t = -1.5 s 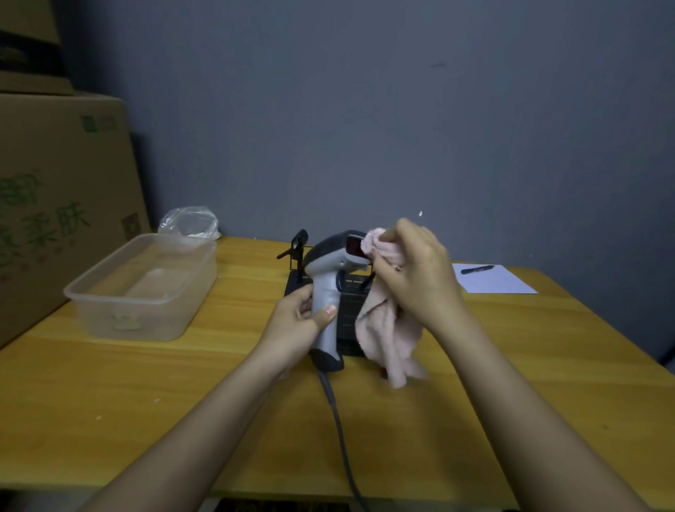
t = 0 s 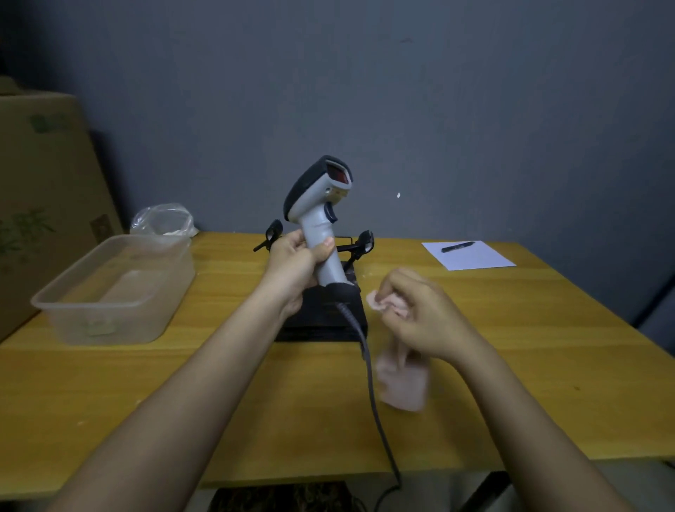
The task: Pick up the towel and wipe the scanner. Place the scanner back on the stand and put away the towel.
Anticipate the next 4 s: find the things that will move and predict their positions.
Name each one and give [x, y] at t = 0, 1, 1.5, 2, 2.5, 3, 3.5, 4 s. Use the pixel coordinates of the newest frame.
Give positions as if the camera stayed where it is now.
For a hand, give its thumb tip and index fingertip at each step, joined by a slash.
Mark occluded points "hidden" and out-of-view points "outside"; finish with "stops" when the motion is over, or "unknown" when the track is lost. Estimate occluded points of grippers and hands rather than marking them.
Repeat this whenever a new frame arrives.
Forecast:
gray and black barcode scanner: [317, 222] [392, 205] [382, 210] [371, 221] [369, 224] [364, 231] [366, 227] [368, 227]
pink towel: [401, 361] [395, 302] [388, 295] [385, 304] [382, 308] [388, 312] [399, 312] [408, 285]
left hand: [334, 240]/[329, 232] [355, 232]/[353, 222] [358, 265]/[351, 258] [356, 261]/[352, 256] [358, 262]/[352, 257] [356, 259]/[352, 256] [358, 255]/[352, 248] [342, 222]/[337, 208]
right hand: [386, 303]/[383, 297] [391, 238]/[397, 251] [387, 238]/[382, 249] [374, 244]/[372, 259] [368, 247]/[371, 264] [363, 254]/[373, 270] [368, 245]/[391, 265] [381, 200]/[389, 226]

